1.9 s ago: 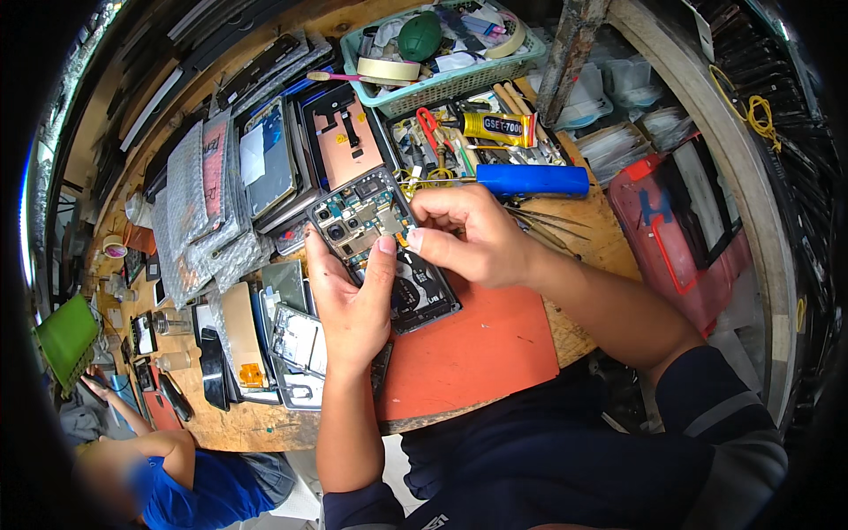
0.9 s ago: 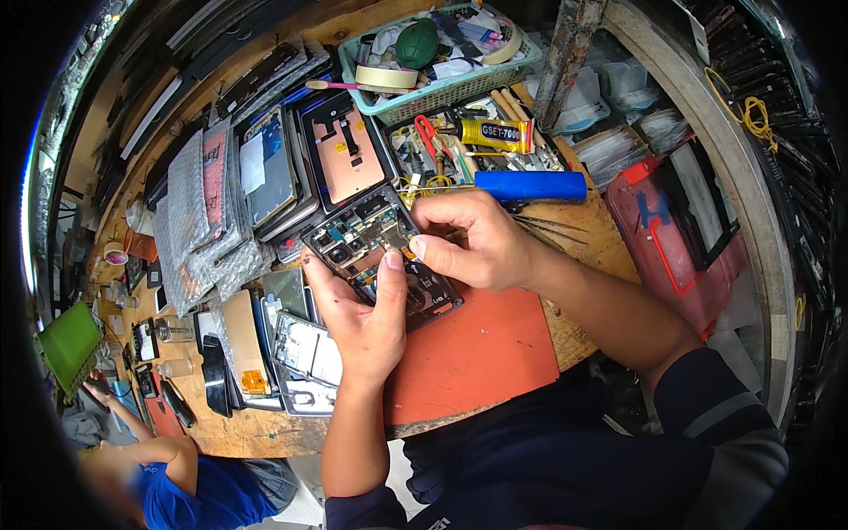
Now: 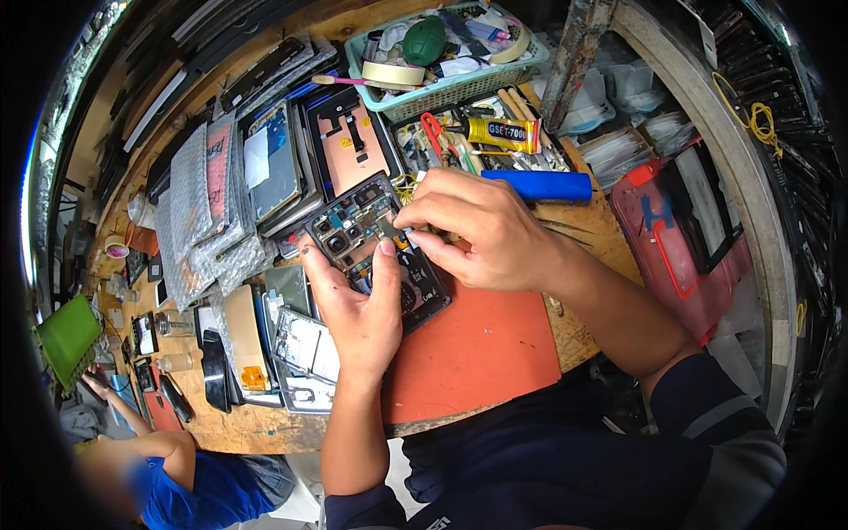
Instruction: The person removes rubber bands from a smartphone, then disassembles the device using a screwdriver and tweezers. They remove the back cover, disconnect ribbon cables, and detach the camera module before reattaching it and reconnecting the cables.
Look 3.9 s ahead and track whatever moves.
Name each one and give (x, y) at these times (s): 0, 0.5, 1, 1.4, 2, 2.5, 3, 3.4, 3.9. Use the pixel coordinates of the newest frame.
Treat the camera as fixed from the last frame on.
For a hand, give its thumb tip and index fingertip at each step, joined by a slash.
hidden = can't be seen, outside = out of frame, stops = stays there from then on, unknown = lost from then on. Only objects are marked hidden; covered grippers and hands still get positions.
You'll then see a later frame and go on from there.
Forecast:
right hand: (419, 239)/(408, 220) (420, 240)/(422, 226) (419, 239)/(416, 222) (422, 242)/(423, 229) (423, 237)/(422, 227) (425, 237)/(423, 226) (419, 242)/(420, 228) (420, 250)/(419, 240) (418, 239)/(415, 231)

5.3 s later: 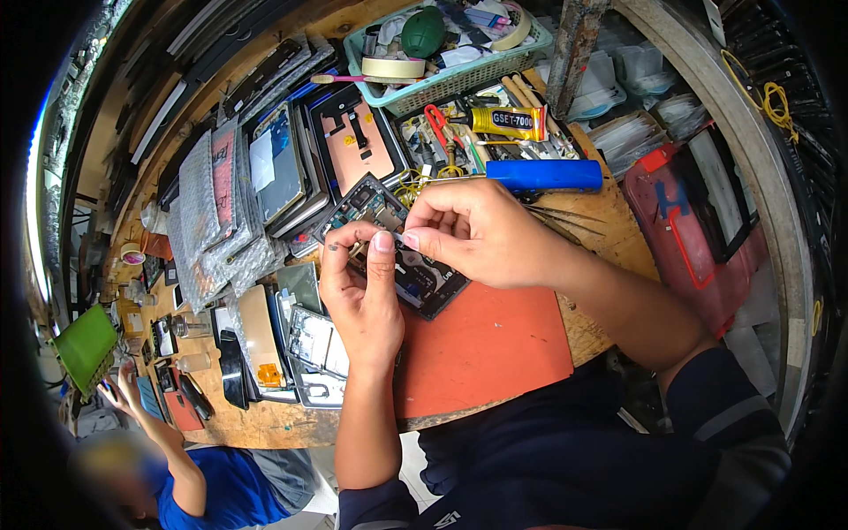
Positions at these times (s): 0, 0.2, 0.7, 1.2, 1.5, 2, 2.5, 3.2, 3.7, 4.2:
opened smartphone with exposed circuit board: (391, 246) (392, 247) (384, 256) (382, 257) (381, 258) (377, 259) (374, 260) (383, 260) stops
left hand: (383, 235)/(379, 237) (387, 236)/(352, 211) (378, 236)/(310, 208) (381, 236)/(295, 206) (382, 236)/(297, 206) (383, 237)/(297, 210) stops

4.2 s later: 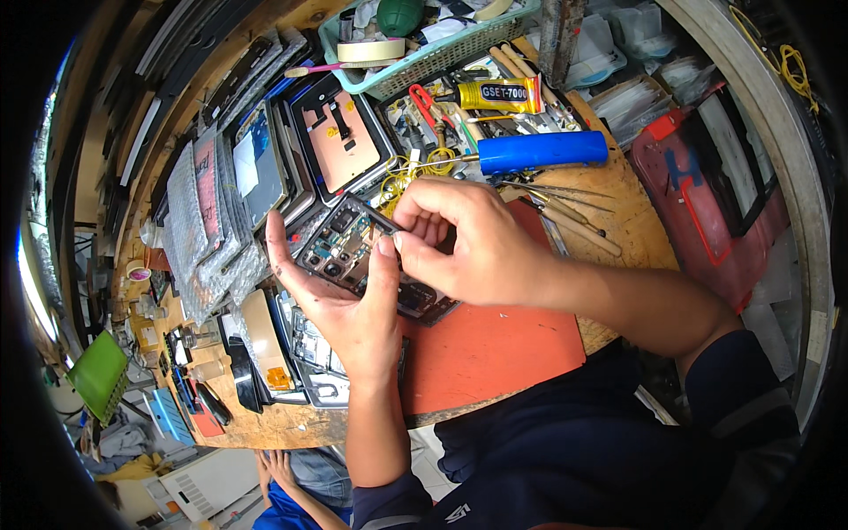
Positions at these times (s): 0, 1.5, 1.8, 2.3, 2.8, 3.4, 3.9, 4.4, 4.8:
opened smartphone with exposed circuit board: (376, 260) (385, 245) (390, 226) (401, 222) (396, 228) (402, 237) (412, 237) (410, 238) (417, 235)
left hand: (380, 241)/(276, 213) (375, 228)/(276, 204) (369, 227)/(354, 192) (369, 231)/(367, 190) (386, 233)/(369, 198) (396, 232)/(377, 207) (405, 235)/(386, 209) (404, 231)/(387, 201) (411, 233)/(393, 201)
right hand: (396, 245)/(412, 237) (403, 230)/(411, 226) (404, 204)/(412, 205) (404, 203)/(408, 198) (402, 228)/(400, 208) (406, 194)/(426, 196) stops

